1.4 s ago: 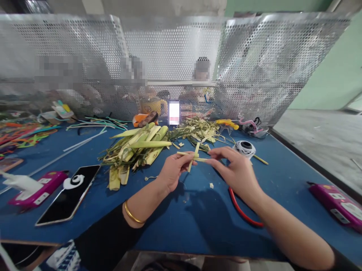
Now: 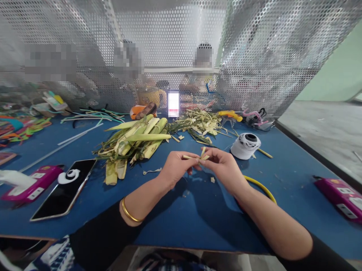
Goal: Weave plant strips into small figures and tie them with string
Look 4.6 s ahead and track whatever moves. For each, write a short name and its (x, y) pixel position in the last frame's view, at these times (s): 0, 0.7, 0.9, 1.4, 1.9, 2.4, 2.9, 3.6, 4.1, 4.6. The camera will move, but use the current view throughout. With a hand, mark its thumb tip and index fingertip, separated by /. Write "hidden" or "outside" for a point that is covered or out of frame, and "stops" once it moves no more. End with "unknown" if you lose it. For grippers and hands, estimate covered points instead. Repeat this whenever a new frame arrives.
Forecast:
small woven plant-strip figure: (201, 157) (203, 160) (203, 157) (203, 158) (202, 162) (201, 162) (201, 162) (193, 152) (188, 148) (184, 145)
left hand: (200, 161)/(203, 161) (203, 161)/(203, 160) (205, 160)/(203, 157) (206, 159)/(200, 156) (207, 162)/(201, 161) (208, 168)/(207, 166) (204, 162)/(205, 166) (194, 148)/(197, 151) (187, 142)/(190, 144) (183, 139)/(186, 140)
right hand: (199, 160)/(203, 163) (204, 156)/(206, 149) (204, 154)/(207, 149) (205, 156)/(208, 151) (207, 159)/(207, 153) (207, 160)/(206, 156) (203, 159)/(203, 155) (203, 160)/(199, 156) (190, 174)/(193, 177) (202, 166)/(206, 173)

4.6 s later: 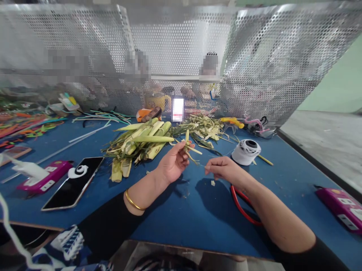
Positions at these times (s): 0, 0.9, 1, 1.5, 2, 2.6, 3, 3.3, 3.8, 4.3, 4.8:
small woven plant-strip figure: (187, 148) (199, 163) (200, 164) (196, 160) (197, 161) (198, 162) (204, 175) (197, 156) (204, 174) (194, 154) (199, 166)
left hand: (186, 141)/(189, 143) (204, 161)/(205, 165) (205, 162)/(205, 169) (200, 158)/(200, 162) (200, 159)/(198, 163) (202, 160)/(200, 167) (211, 179)/(208, 181) (199, 157)/(200, 161) (205, 178)/(204, 182) (196, 156)/(197, 159) (200, 171)/(201, 174)
right hand: (203, 168)/(206, 175) (214, 151)/(214, 156) (216, 149)/(215, 155) (231, 145)/(229, 146) (199, 168)/(199, 172) (210, 156)/(208, 161) (204, 164)/(207, 168) (202, 164)/(206, 170) (206, 161)/(208, 168) (203, 166)/(206, 173) (205, 164)/(208, 174)

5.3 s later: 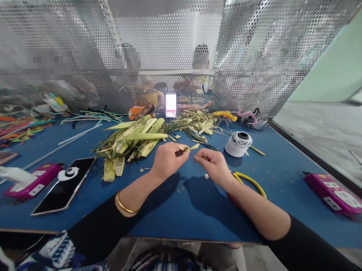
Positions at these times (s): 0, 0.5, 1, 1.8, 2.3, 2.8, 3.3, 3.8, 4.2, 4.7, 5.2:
small woven plant-strip figure: (187, 150) (195, 160) (193, 162) (195, 164) (190, 154) (194, 170) (189, 171) (186, 173) stops
left hand: (187, 152)/(189, 156) (195, 163)/(198, 165) (193, 167)/(195, 169) (195, 168)/(196, 171) (188, 156)/(188, 158) (190, 173)/(189, 172) (182, 162)/(180, 167) (187, 175)/(182, 180) (183, 173)/(180, 178) (189, 177)/(180, 179) (179, 166)/(177, 170)
right hand: (193, 158)/(198, 165) (196, 155)/(201, 160) (196, 158)/(200, 164) (196, 157)/(201, 163) (194, 156)/(197, 163) (196, 164)/(197, 168) (196, 165)/(196, 171) (192, 167)/(194, 175) (192, 168)/(190, 174) stops

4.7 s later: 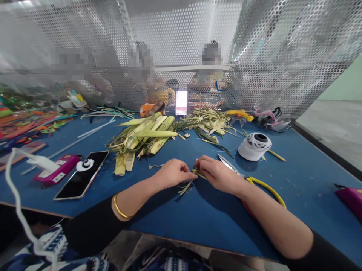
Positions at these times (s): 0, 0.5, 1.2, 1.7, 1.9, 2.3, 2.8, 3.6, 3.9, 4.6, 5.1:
left hand: (197, 177)/(188, 179) (187, 165)/(185, 169) (182, 171)/(181, 176) (191, 161)/(191, 166) (192, 163)/(192, 168) (196, 162)/(192, 168) (199, 166)/(196, 173) (199, 170)/(196, 174) (197, 168)/(196, 171) (197, 169)/(195, 169) (199, 167)/(194, 168)
right hand: (201, 170)/(198, 176) (200, 170)/(197, 176) (200, 171)/(200, 179) (199, 174)/(200, 180) (199, 174)/(199, 181) (198, 176)/(199, 182) (201, 172)/(202, 177) (202, 165)/(198, 156) (206, 161)/(204, 144) (197, 169)/(194, 172) (199, 166)/(198, 169)

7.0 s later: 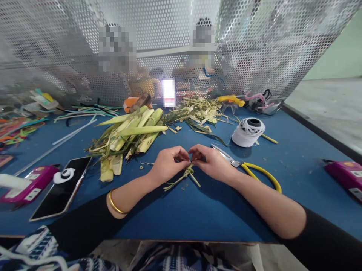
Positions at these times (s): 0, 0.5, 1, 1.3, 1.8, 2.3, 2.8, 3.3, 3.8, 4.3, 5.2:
small woven plant-strip figure: (188, 170) (188, 168) (191, 165) (190, 164) (192, 164) (191, 163) (188, 162) (187, 161) (189, 162) (187, 163) (186, 161)
left hand: (190, 163)/(189, 162) (188, 159)/(188, 161) (188, 158)/(186, 161) (188, 157)/(187, 160) (190, 157)/(187, 160) (188, 155)/(187, 159) (185, 155)/(183, 160) (182, 153)/(182, 159) (185, 155)/(184, 160) (185, 155)/(183, 159) (180, 154)/(181, 158)
right hand: (195, 162)/(189, 156) (193, 162)/(188, 158) (195, 155)/(194, 160) (193, 158)/(189, 155) (194, 156)/(193, 160) (194, 154)/(194, 159) (198, 153)/(195, 157) (200, 149)/(196, 151) (196, 152)/(195, 157) (198, 157)/(193, 163) (195, 152)/(195, 142)

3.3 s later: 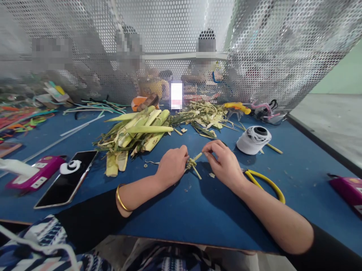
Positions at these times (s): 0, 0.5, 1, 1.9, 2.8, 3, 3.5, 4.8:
small woven plant-strip figure: (192, 163) (194, 164) (192, 165) (190, 163) (196, 157) (197, 156) (196, 161) (189, 153)
left hand: (187, 155)/(186, 160) (190, 157)/(189, 162) (189, 157)/(187, 161) (185, 155)/(185, 159) (184, 140)/(182, 149) (197, 160)/(197, 161) (200, 161)/(201, 163) (193, 151)/(191, 158)
right hand: (206, 153)/(202, 153) (202, 155)/(200, 160) (203, 160)/(198, 165) (200, 155)/(200, 145) (202, 156)/(202, 158) (202, 155)/(202, 158) (197, 157)/(199, 162) (215, 152)/(213, 143)

